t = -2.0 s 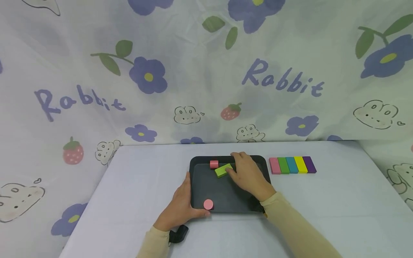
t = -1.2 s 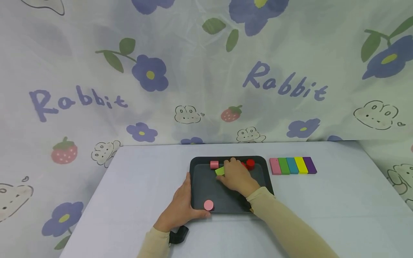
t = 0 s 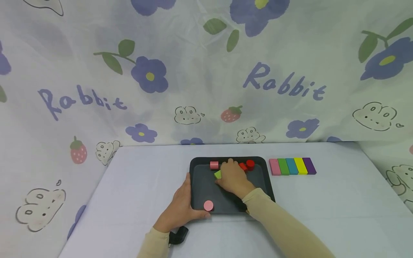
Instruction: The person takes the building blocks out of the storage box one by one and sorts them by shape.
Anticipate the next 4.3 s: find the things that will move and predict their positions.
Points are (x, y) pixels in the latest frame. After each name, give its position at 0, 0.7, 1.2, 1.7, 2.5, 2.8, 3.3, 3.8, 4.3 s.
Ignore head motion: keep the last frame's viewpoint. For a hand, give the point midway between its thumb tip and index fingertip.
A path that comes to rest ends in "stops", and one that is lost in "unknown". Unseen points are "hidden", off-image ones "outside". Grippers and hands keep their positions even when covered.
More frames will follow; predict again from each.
lime green rectangular block: (220, 173) (224, 169) (229, 168) (236, 170) (248, 171) (253, 170) (263, 168) (277, 167) (287, 167)
right hand: (214, 177) (216, 172) (222, 170) (228, 171) (241, 172) (247, 171) (257, 168) (271, 166) (282, 167)

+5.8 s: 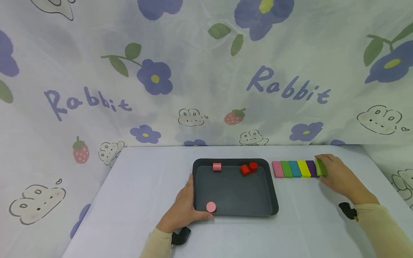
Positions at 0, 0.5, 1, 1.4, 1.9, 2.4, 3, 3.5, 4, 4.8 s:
right hand: (315, 169) (317, 169) (314, 170) (313, 170) (313, 169) (301, 164) (288, 162) (276, 160) (263, 159) (251, 161)

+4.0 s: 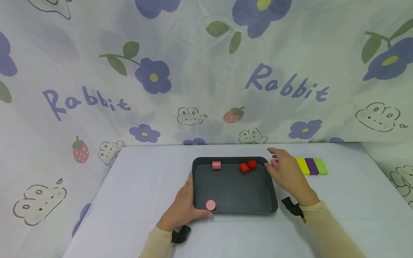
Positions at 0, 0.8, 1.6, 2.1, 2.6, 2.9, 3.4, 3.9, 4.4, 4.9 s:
red cylinder block: (252, 165) (252, 165) (252, 165) (251, 165) (252, 165) (253, 165) (256, 165) (261, 165) (268, 167) (276, 171)
right hand: (262, 157) (250, 159) (247, 166) (246, 167) (246, 167) (246, 166) (251, 166) (255, 166) (264, 169) (271, 171)

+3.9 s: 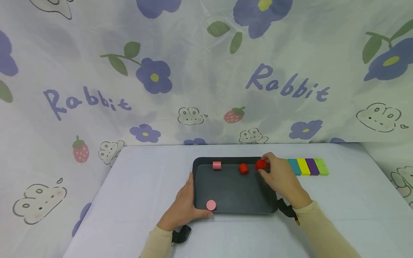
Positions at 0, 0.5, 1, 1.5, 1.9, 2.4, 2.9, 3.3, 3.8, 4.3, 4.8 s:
red cylinder block: (261, 165) (269, 168) (277, 171) (282, 173) (284, 175) (284, 176) (283, 178) (282, 180) stops
right hand: (256, 166) (264, 169) (272, 171) (277, 175) (279, 177) (279, 179) (278, 181) (277, 182) (276, 183) (279, 180) (280, 176)

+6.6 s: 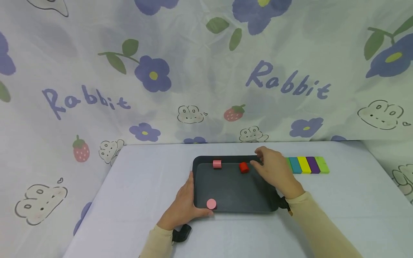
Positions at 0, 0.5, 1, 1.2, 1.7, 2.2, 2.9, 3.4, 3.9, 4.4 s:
red cylinder block: (244, 167) (244, 167) (244, 167) (244, 167) (243, 165) (243, 165) (247, 162) (252, 160) (260, 160) (267, 161)
right hand: (248, 158) (243, 158) (240, 160) (239, 162) (239, 168) (236, 165) (240, 161) (245, 160) (254, 161) (262, 163)

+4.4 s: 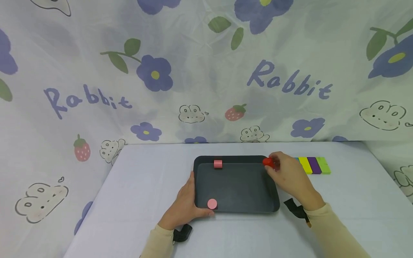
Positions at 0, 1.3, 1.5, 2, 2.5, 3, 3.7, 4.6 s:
red cylinder block: (268, 163) (291, 168) (293, 170) (295, 172) (295, 176) (294, 178) stops
right hand: (263, 164) (285, 171) (287, 172) (289, 174) (289, 179) stops

